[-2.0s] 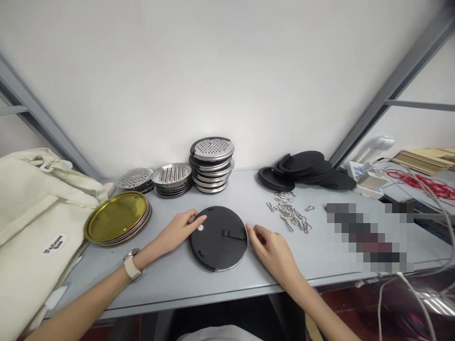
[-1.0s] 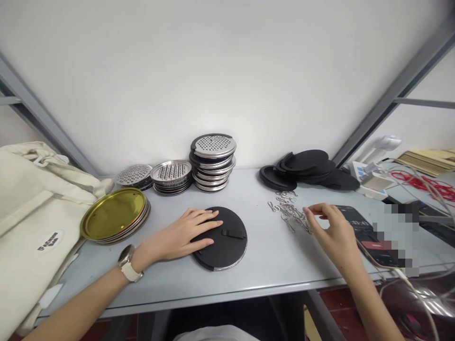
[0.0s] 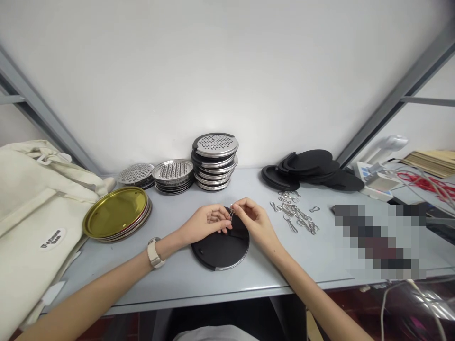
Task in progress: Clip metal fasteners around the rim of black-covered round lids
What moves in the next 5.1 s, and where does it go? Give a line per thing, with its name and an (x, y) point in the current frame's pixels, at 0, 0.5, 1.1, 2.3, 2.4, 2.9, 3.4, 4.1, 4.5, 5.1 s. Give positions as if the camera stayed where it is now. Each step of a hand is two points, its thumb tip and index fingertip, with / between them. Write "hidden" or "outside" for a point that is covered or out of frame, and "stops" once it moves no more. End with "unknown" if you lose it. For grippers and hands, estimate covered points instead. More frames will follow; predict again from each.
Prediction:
black-covered round lid: (220, 239) (220, 239) (221, 238) (219, 239) (220, 239) (216, 242) (205, 246) stops
small metal clip: (232, 215) (232, 220) (229, 231) (232, 219) (237, 216) (240, 212) (231, 224) stops
left hand: (232, 223)/(230, 220) (233, 225)/(225, 229) (232, 239)/(226, 233) (228, 221)/(227, 214) (230, 230)/(230, 219) (230, 242)/(233, 239) (220, 236)/(221, 229) (226, 234)/(228, 228) (226, 234)/(224, 232) (227, 233)/(227, 228)
right hand: (235, 206)/(234, 211) (238, 226)/(228, 215) (234, 230)/(228, 233) (237, 226)/(236, 234) (240, 223)/(240, 231) (243, 219)/(244, 229) (235, 225)/(240, 238) (232, 227)/(232, 236) stops

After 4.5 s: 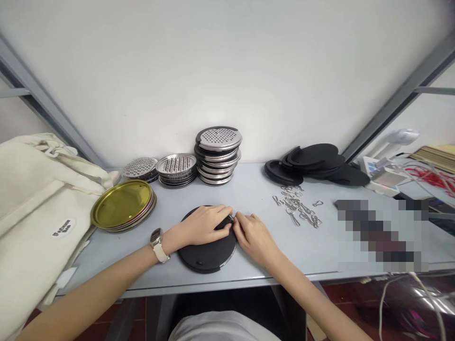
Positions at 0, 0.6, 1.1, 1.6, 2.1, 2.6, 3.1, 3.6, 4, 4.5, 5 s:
left hand: (229, 226)/(227, 224) (230, 225)/(230, 220) (232, 225)/(240, 218) (232, 226)/(241, 218) (231, 226)/(241, 219) (232, 226)/(242, 220) (231, 227)/(241, 220) (231, 225)/(242, 219) (230, 226)/(242, 219) (230, 225)/(242, 219) (230, 222)/(236, 213)

